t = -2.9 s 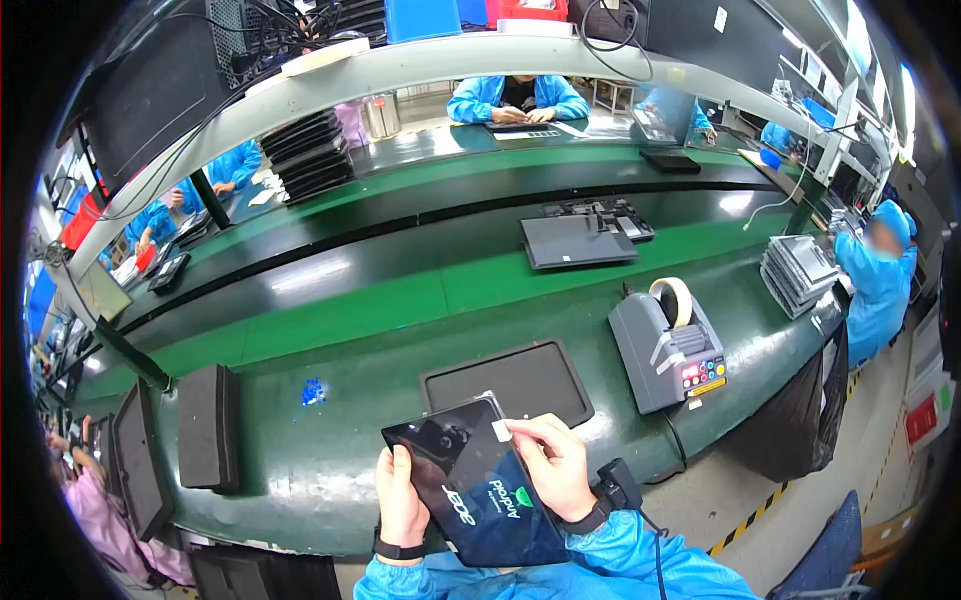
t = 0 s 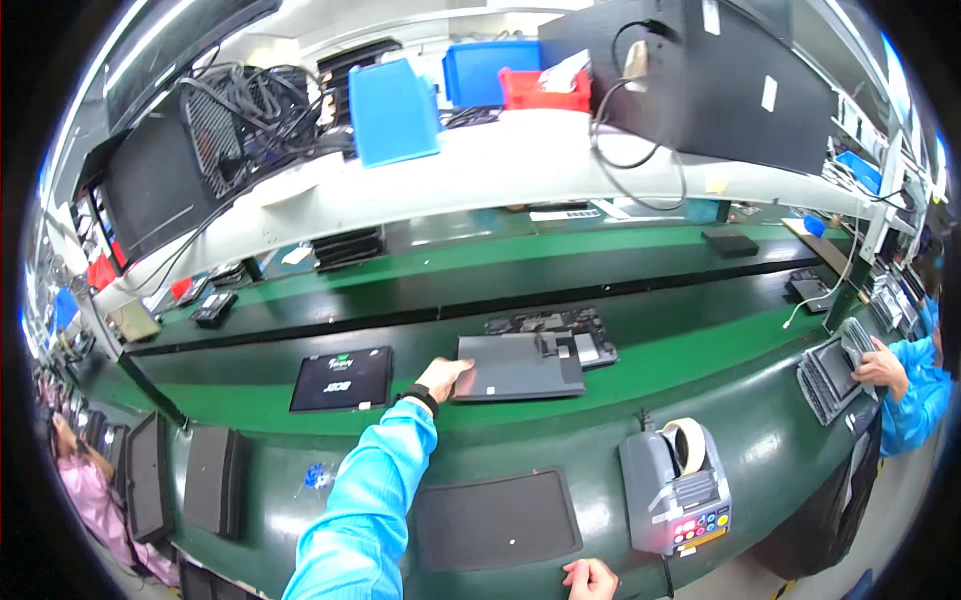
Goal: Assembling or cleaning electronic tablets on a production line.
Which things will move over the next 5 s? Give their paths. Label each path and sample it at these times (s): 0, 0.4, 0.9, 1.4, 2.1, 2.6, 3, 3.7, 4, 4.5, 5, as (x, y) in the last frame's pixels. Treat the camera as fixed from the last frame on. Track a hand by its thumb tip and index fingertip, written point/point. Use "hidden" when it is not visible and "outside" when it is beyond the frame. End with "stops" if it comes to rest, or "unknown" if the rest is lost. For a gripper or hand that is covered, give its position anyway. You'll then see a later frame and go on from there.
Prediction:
tablet screen panel: (518, 367) (537, 362) (512, 407) (455, 557) (407, 568) (411, 560) (414, 562) (420, 560) (341, 540) (460, 533) (469, 519)
tablet chassis with circuit board: (563, 330) (558, 322) (521, 354) (422, 504) (390, 519) (390, 519) (390, 519) (390, 519) (390, 519) hidden hidden
left hand: (471, 361)/(472, 366) (493, 349)/(493, 355) (470, 391)/(471, 391) (417, 556)/(417, 541) (389, 513)/(379, 531) (397, 516)/(387, 513) (403, 514)/(396, 511) (293, 472)/(294, 472) (329, 490)/(359, 479) (458, 470)/(442, 475) (377, 510)/(384, 524)
right hand: (583, 563)/(572, 570) (578, 565)/(569, 573) (579, 560)/(568, 574) (561, 526)/(562, 527) (511, 540)/(512, 543) (510, 540)/(511, 541) (514, 537)/(515, 539) (515, 541)/(509, 542) (468, 553)/(449, 561) (570, 485)/(554, 478) (554, 472)/(551, 476)

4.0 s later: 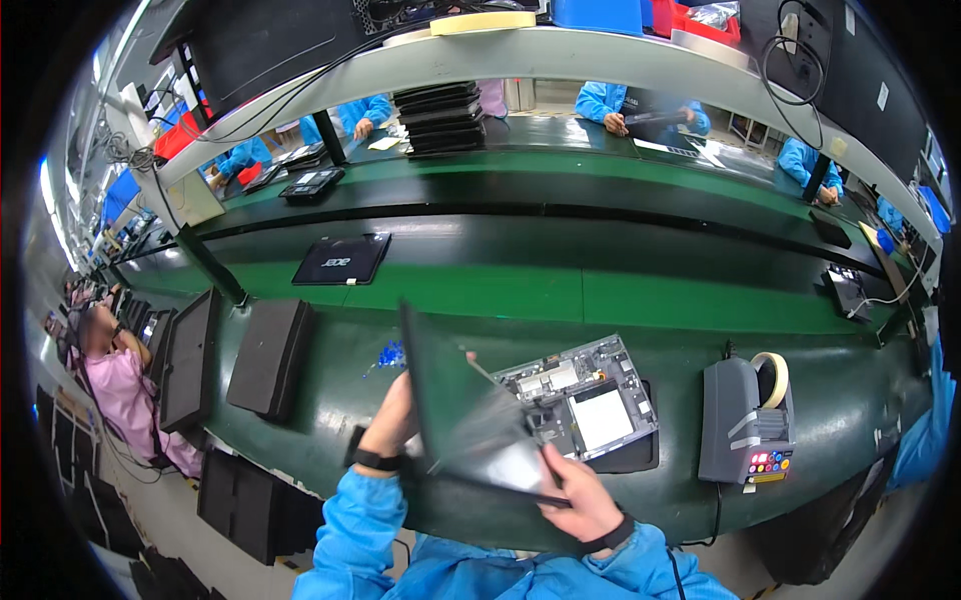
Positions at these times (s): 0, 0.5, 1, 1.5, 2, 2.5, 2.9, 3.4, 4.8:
tablet screen panel: (468, 412) (569, 420) (561, 416) (557, 420) (570, 415) (573, 440) (577, 437) (601, 472) (566, 403)
small piece of tape: hidden hidden hidden hidden hidden hidden hidden (688, 488) (464, 374)
left hand: (426, 366)/(455, 359) (563, 361)/(540, 367) (460, 399)/(461, 415) (484, 408)/(480, 423) (494, 427)/(476, 436) (482, 427)/(473, 406) (449, 418)/(443, 404) (514, 438)/(513, 422) (445, 377)/(443, 368)
right hand: (558, 452)/(537, 459) (675, 390)/(656, 383) (649, 381)/(641, 386) (635, 385)/(649, 388) (645, 372)/(646, 378) (662, 416)/(665, 408) (777, 498)/(760, 503) (699, 491)/(708, 482) (577, 496)/(584, 483)

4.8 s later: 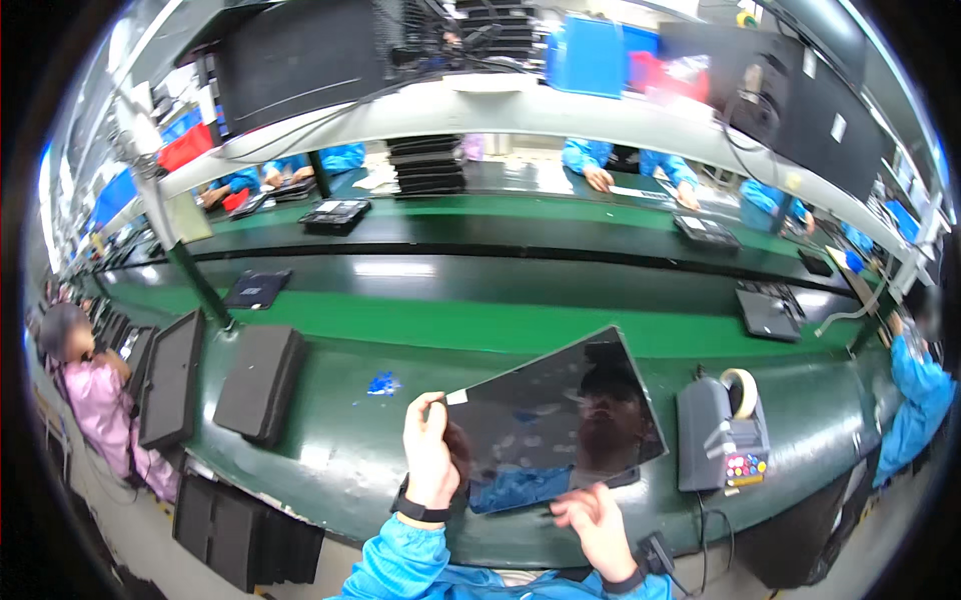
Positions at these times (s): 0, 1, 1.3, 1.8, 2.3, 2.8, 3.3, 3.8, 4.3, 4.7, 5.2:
tablet screen panel: (553, 423) (544, 466) (547, 469) (549, 479) (550, 492) (555, 484) (550, 484) (563, 474) (552, 474) (541, 479) (533, 475)
small piece of tape: (456, 397) (446, 520) (463, 535) (462, 546) (465, 546) (468, 545) (471, 545) (473, 539) stops
small piece of tape: hidden (735, 488) (735, 488) (735, 488) (735, 488) (725, 488) (606, 442) (604, 437) (591, 432) (582, 438) (576, 432)
left hand: (439, 400)/(437, 393) (463, 437)/(467, 433) (468, 444)/(474, 453) (466, 454)/(475, 462) (466, 456)/(478, 464) (464, 442)/(477, 454) (478, 453)/(487, 459) (483, 447)/(490, 451) (474, 447)/(482, 449) (470, 445)/(481, 447) (465, 449)/(475, 449)
right hand: (567, 509)/(572, 496) (574, 467)/(567, 460) (585, 456)/(584, 461) (584, 461)/(589, 473) (553, 482)/(529, 479) (739, 492)/(725, 498) (603, 447)/(608, 454) (602, 435)/(597, 445) (593, 438)/(595, 434) (603, 438)/(564, 448) (600, 456)/(597, 427)

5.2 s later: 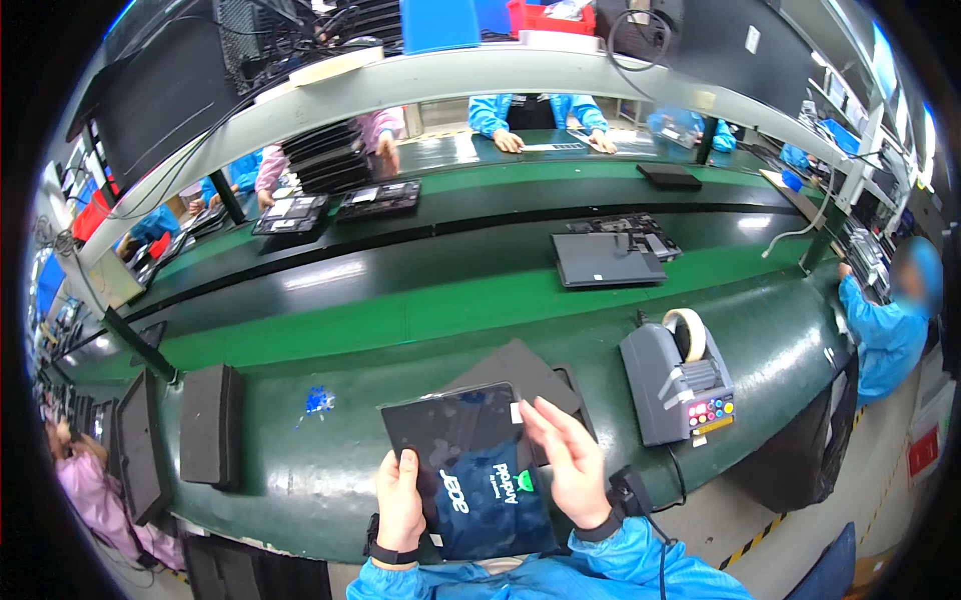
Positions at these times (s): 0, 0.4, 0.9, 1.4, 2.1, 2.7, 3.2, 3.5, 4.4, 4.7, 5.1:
tablet screen panel: (468, 472) (411, 323) (389, 288) (300, 299) stops
dark foam sheet: (518, 372) (518, 372) (518, 372) (455, 406) (435, 442) (191, 412) (189, 417) (192, 414) (190, 422) stops
black flat foam tray: (572, 393) (572, 393) (572, 393) (496, 435) (370, 423) (209, 426) (209, 425) (217, 419) hidden hidden hidden
tablet screen panel: (607, 259) (607, 259) (607, 259) (607, 259) (607, 259) (607, 259) (607, 259) (607, 259) (497, 285) (464, 284) (425, 352)
tablet chassis with circuit board: (628, 229) (628, 229) (628, 229) (628, 229) (628, 229) (628, 229) (628, 229) (628, 229) (535, 241) (516, 241) (499, 312)
left hand: (410, 451)/(421, 448) (351, 319)/(369, 316) (365, 303)/(374, 307) (432, 449)/(394, 436) (399, 461)/(360, 442) (168, 447)/(180, 445) (170, 452)/(189, 454) (169, 451)/(187, 472) (358, 501)/(348, 483) (353, 501)/(345, 486) (326, 490)/(338, 479)
right hand: (544, 435)/(535, 404) (627, 438)/(622, 431) (614, 446)/(611, 440) (542, 382)/(561, 364) (520, 427)/(525, 384) (549, 394)/(537, 384) (542, 397)/(533, 393) (539, 398)/(529, 395) (580, 246)/(595, 259) (564, 243)/(564, 256) (575, 333)/(558, 343)

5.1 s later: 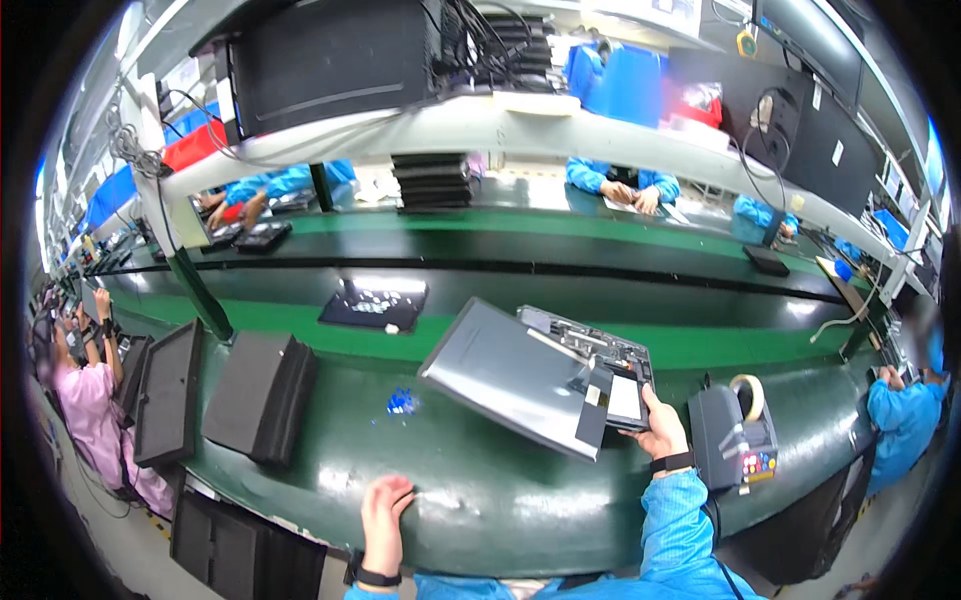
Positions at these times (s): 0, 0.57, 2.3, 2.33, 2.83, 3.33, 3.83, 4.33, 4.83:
tablet screen panel: (518, 376) (534, 497) (520, 504) (520, 503) (516, 502) (510, 497) (515, 421) (595, 454) (579, 453)
tablet chassis with circuit board: (601, 352) (595, 431) (595, 431) (595, 431) (595, 431) (595, 431) (595, 431) hidden hidden
left hand: (390, 489)/(401, 480) (461, 503)/(472, 497) (498, 457)/(489, 454) (499, 456)/(489, 454) (409, 400)/(400, 400) (391, 425)/(389, 413) (548, 373)/(541, 396) (607, 386)/(589, 395) (506, 447)/(491, 458)
right hand: (649, 383)/(631, 390) (651, 451)/(660, 446) (583, 489)/(574, 486) (583, 489)/(575, 486) (581, 492)/(575, 489) (579, 485)/(568, 484) (544, 498)/(526, 508) (657, 439)/(653, 439) (649, 438)/(643, 444)

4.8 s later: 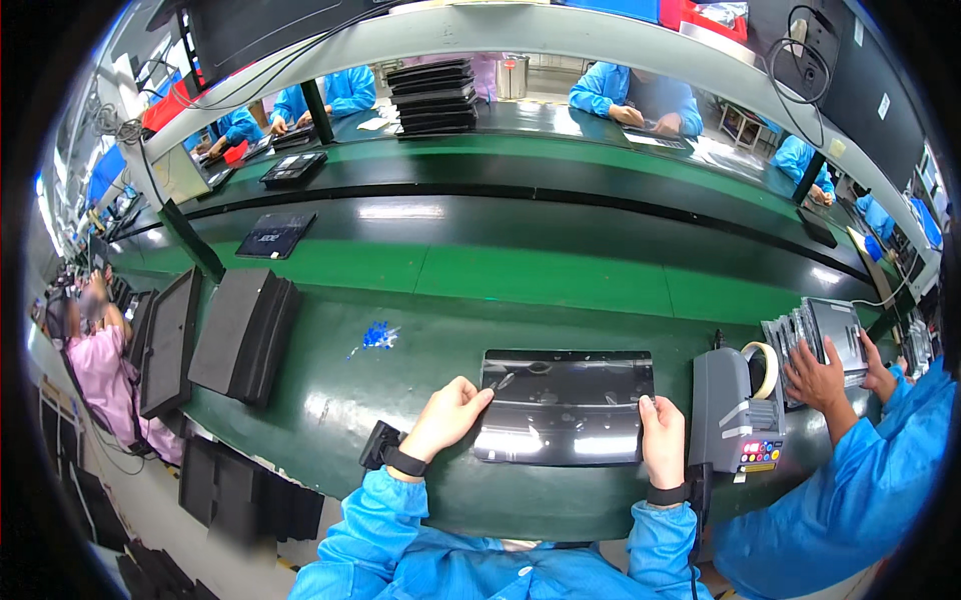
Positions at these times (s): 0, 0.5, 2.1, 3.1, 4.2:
tablet screen panel: (565, 406) (561, 407) (580, 456) (555, 462) (537, 476)
left hand: (486, 392)/(472, 402) (494, 392)/(474, 402) (470, 406)/(495, 405) (470, 427)/(462, 414) (452, 443)/(445, 435)
right hand: (643, 399)/(637, 404) (626, 396)/(651, 390) (659, 436)/(681, 428) (639, 447)/(659, 436) (731, 443)/(724, 447)

